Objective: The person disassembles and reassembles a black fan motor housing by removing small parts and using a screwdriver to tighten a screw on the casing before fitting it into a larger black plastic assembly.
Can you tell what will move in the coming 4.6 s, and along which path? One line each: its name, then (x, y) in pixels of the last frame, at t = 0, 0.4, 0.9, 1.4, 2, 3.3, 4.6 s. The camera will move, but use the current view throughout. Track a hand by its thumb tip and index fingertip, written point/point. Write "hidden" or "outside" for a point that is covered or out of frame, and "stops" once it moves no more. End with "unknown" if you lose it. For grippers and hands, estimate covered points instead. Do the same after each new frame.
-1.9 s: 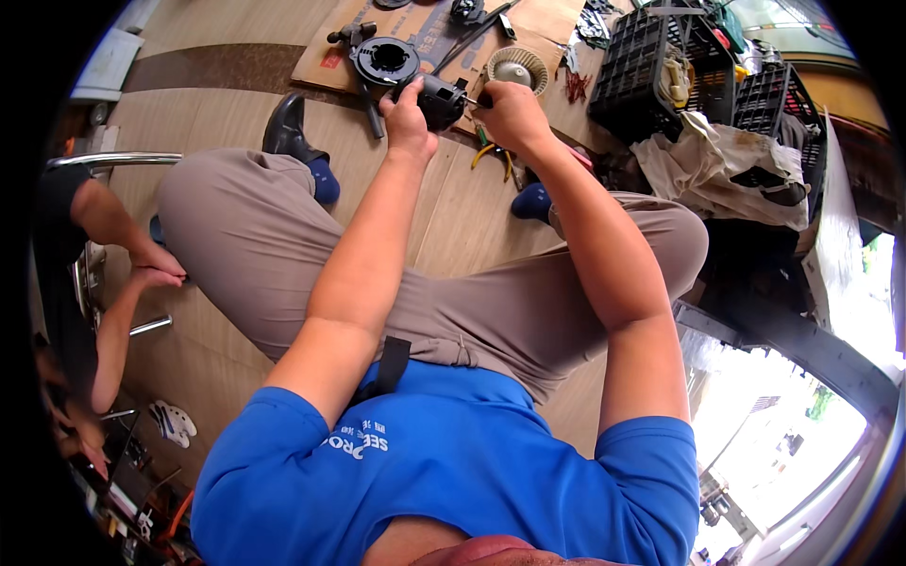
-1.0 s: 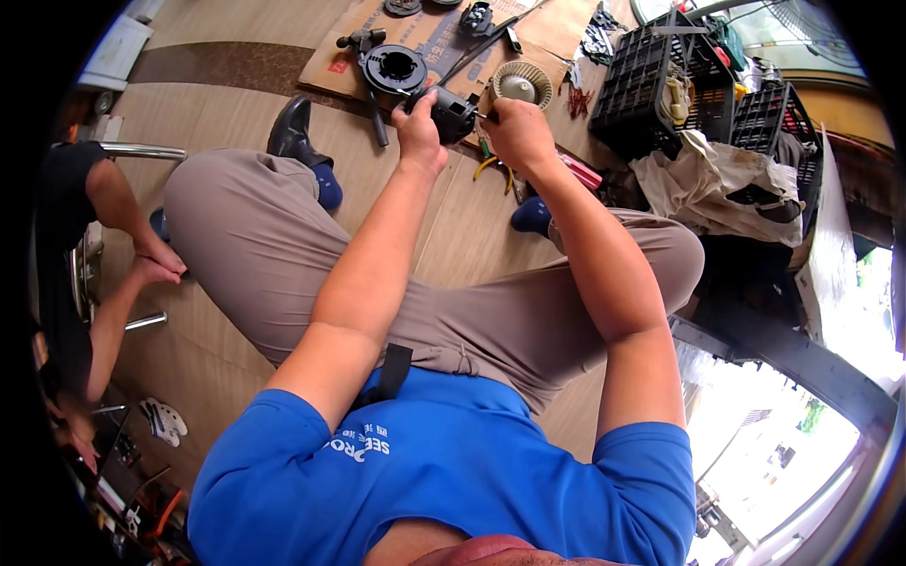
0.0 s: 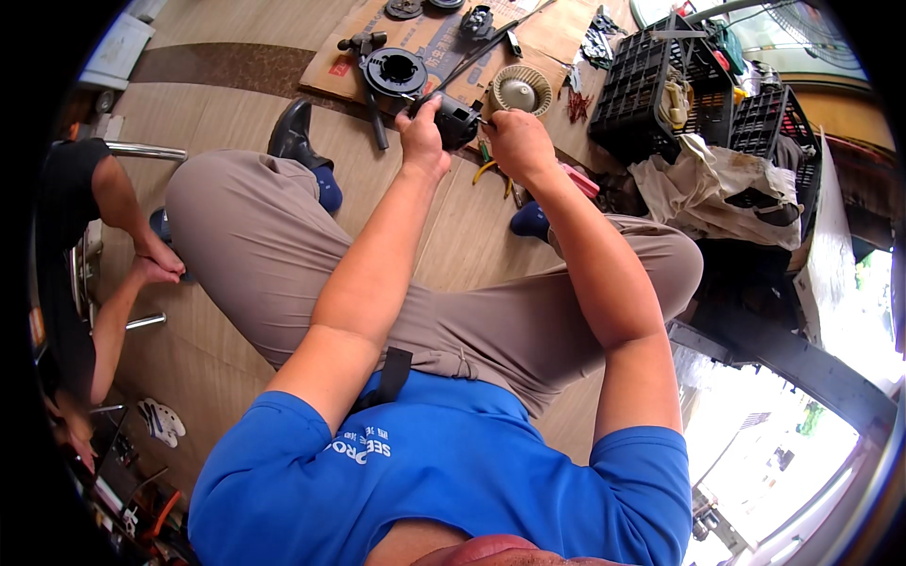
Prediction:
black fan motor housing: (453, 122) (453, 123) (457, 126) (456, 126) (458, 129) (408, 123) (406, 110)
round black motor end cap: (473, 123) (471, 125) (474, 131) (472, 131) (472, 134) (422, 124) (432, 110)
red-handled screwdriver: (563, 170) hidden hidden hidden hidden (476, 140) (467, 194)
left hand: (431, 98)/(425, 96) (428, 100)/(436, 101) (434, 102)/(447, 101) (434, 99)/(440, 101) (443, 101)/(433, 107) (382, 109)/(405, 102) (384, 98)/(395, 93)
right hand: (486, 131)/(494, 132) (485, 130)/(495, 125) (480, 123)/(490, 120) (476, 124)/(486, 123) (482, 131)/(490, 126) (479, 148)/(488, 147) (408, 124)/(427, 101)

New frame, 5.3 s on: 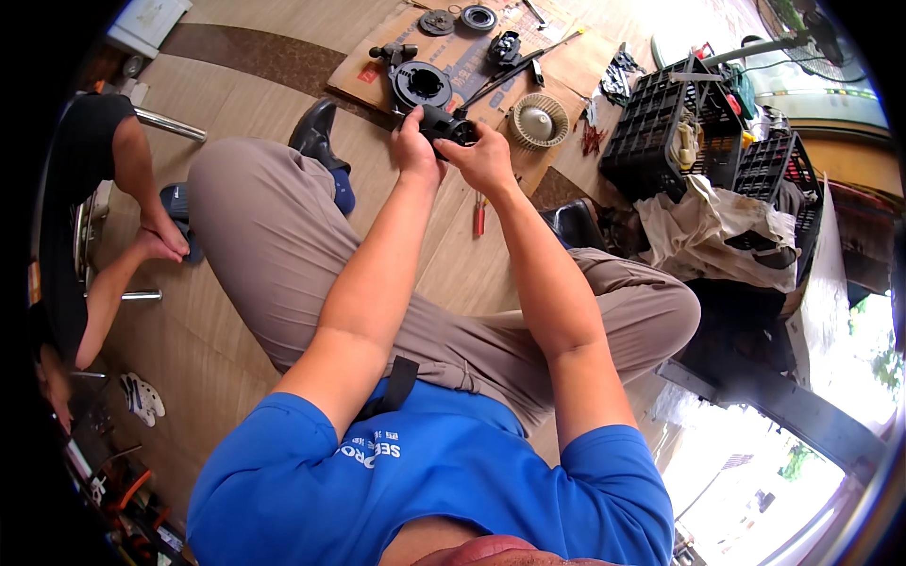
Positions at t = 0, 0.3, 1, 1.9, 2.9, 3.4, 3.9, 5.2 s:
black fan motor housing: (436, 126) (437, 127) (436, 129) (441, 124) (439, 124) (441, 123) (441, 118) (398, 117)
round black motor end cap: (462, 134) (462, 137) (461, 139) (471, 137) (472, 137) (477, 137) (473, 131) (423, 131)
left hand: (409, 109)/(427, 105) (409, 109)/(421, 109) (411, 110)/(425, 109) (419, 105)/(416, 106) (418, 106)/(415, 108) (420, 105)/(412, 109) (424, 99)/(412, 100) (368, 98)/(392, 94)
right hand: (439, 146)/(457, 132) (438, 145)/(458, 133) (438, 147)/(459, 140) (449, 149)/(459, 134) (447, 148)/(462, 130) (450, 148)/(464, 126) (452, 150)/(470, 110) (404, 149)/(432, 119)

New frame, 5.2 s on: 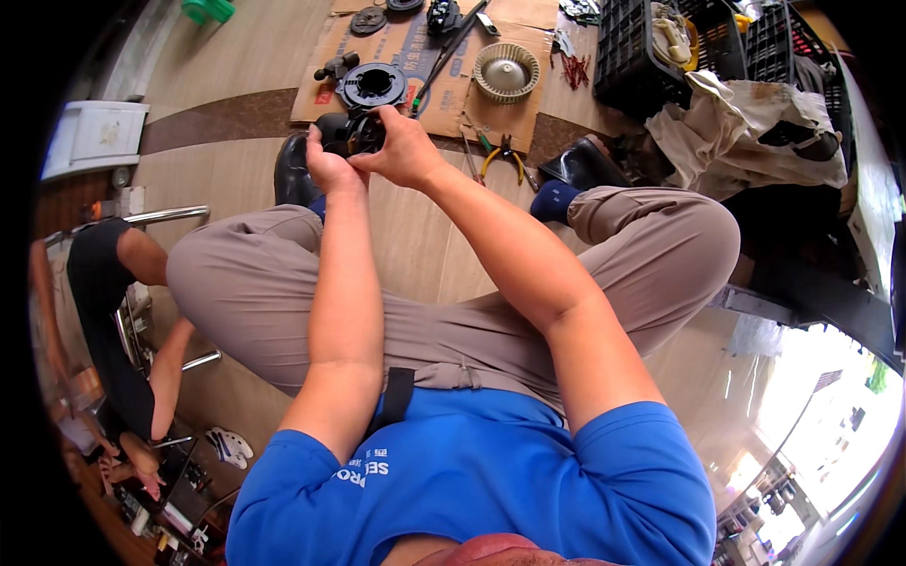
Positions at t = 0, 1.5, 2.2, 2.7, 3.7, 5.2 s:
black fan motor housing: (341, 133) (371, 111) (372, 106) (372, 105) (369, 105) (359, 122)
round black motor end cap: (367, 136) (403, 119) (403, 115) (406, 114) (410, 111) (424, 137)
left hand: (310, 128)/(331, 113) (339, 105)/(340, 108) (340, 101)/(343, 104) (341, 99)/(341, 104) (337, 95)/(331, 103) (325, 123)/(345, 95)
right hand: (353, 162)/(372, 120) (385, 144)/(407, 102) (386, 139)/(409, 95) (388, 138)/(409, 95) (394, 136)/(409, 91) (437, 126)/(423, 123)

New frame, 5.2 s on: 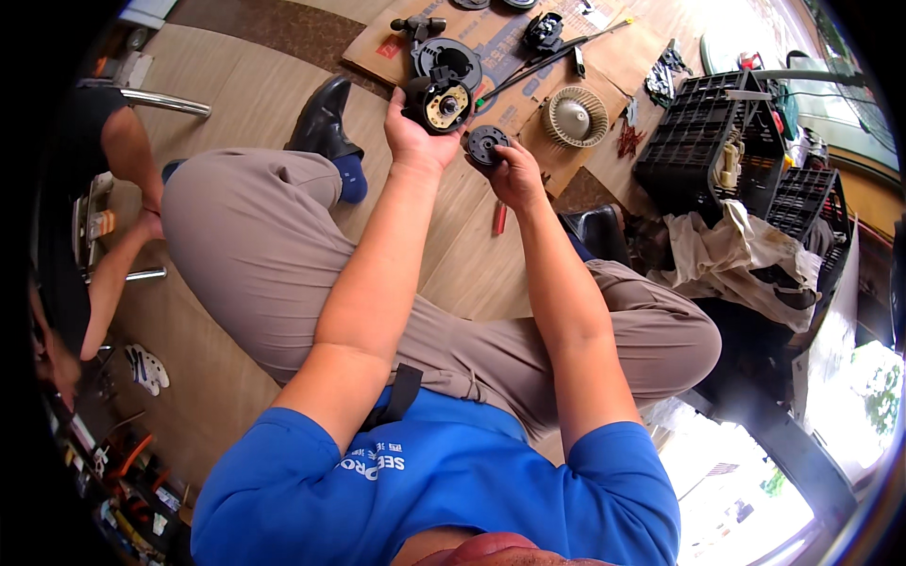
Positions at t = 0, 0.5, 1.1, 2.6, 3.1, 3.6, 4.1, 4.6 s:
black fan motor housing: (436, 103) (438, 102) (420, 87) outside (285, 9) (348, 13) outside outside
round black motor end cap: (486, 147) (484, 153) (459, 158) (470, 183) stops
small dark metal piece: hidden hidden hidden hidden (529, 122) (424, 31) (458, 32) (453, 35)
left hand: (401, 86)/(435, 67) (397, 87)/(434, 69) (368, 73)/(411, 45) outside outside outside outside outside
right hand: (499, 141)/(485, 130) (483, 148)/(481, 136) (456, 153)/(455, 140) (529, 166)/(535, 163) (519, 118)/(521, 120) (415, 45)/(426, 31) (466, 41)/(464, 32) (491, 44)/(490, 39)

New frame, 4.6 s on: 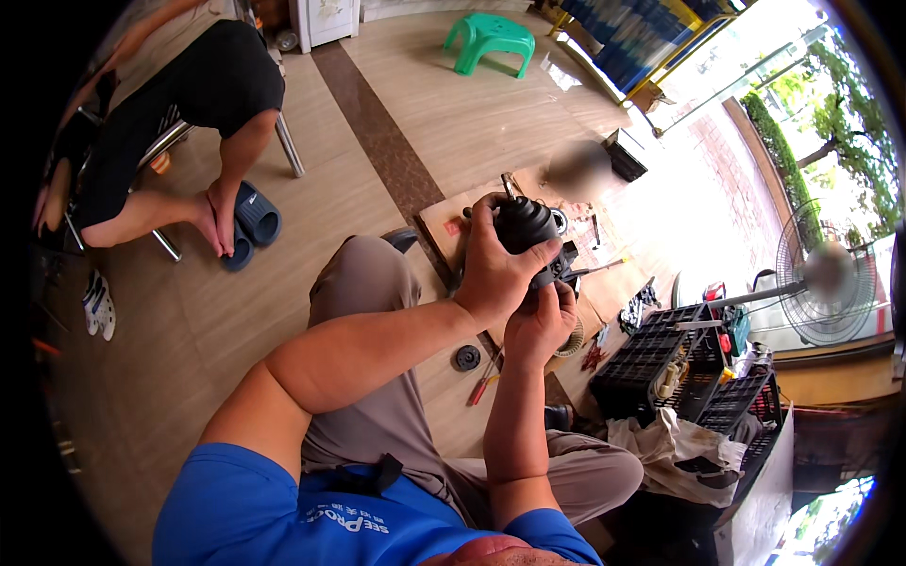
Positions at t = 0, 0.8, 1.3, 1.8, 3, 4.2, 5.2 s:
black fan motor housing: (528, 233) (514, 237) (519, 241) (519, 245) (488, 225) (504, 226) (545, 247)
round black motor end cap: (466, 358) (466, 358) (466, 358) (466, 358) (466, 358) (481, 319) (580, 307)
left hand: (547, 239)/(511, 202) (512, 207)/(509, 208) (512, 207)/(520, 215) (506, 204)/(527, 219) (485, 184)/(493, 193) (494, 178)/(510, 190) (527, 212)/(559, 226)
right hand: (550, 280)/(550, 276) (532, 280)/(538, 279) (527, 279)/(545, 269) (522, 282)/(541, 272) (521, 357)/(524, 360) (482, 327)/(477, 314) (535, 331)/(595, 283)

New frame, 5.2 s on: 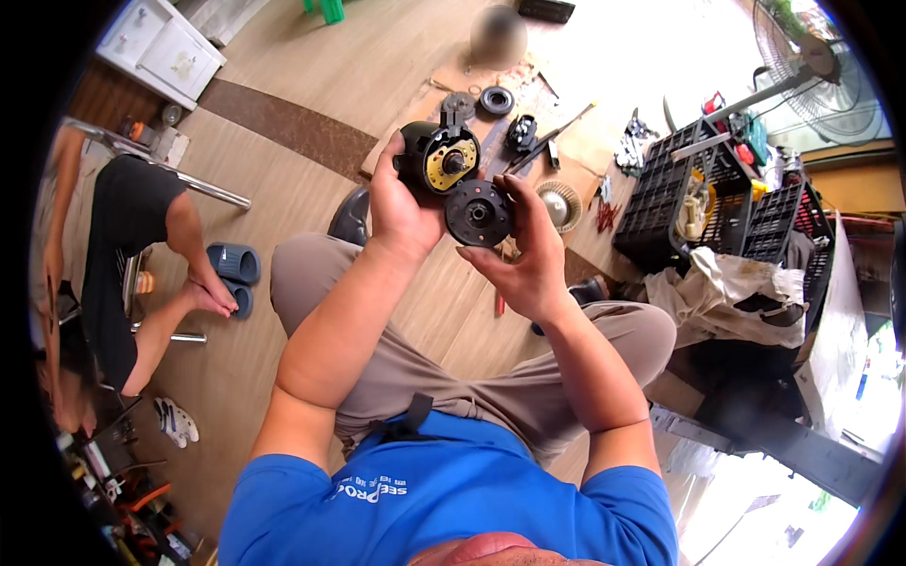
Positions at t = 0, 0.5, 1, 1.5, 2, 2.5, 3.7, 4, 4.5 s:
black fan motor housing: (437, 156) (454, 175) (468, 183) stops
round black motor end cap: (478, 214) (509, 215) (511, 211) (516, 212) (512, 212) (502, 210) (496, 197) stops
left hand: (395, 135)/(441, 126) (418, 152)/(450, 141) (432, 164)/(459, 151) (427, 162)/(462, 151) (442, 167)/(446, 153) (437, 165)/(447, 157) (428, 167)/(477, 161) stops
right hand: (461, 253)/(503, 168) (491, 250)/(532, 171) (496, 244)/(541, 172) (526, 236)/(537, 174) (500, 241)/(534, 178) (478, 240)/(525, 178) (476, 234)/(526, 172) stops

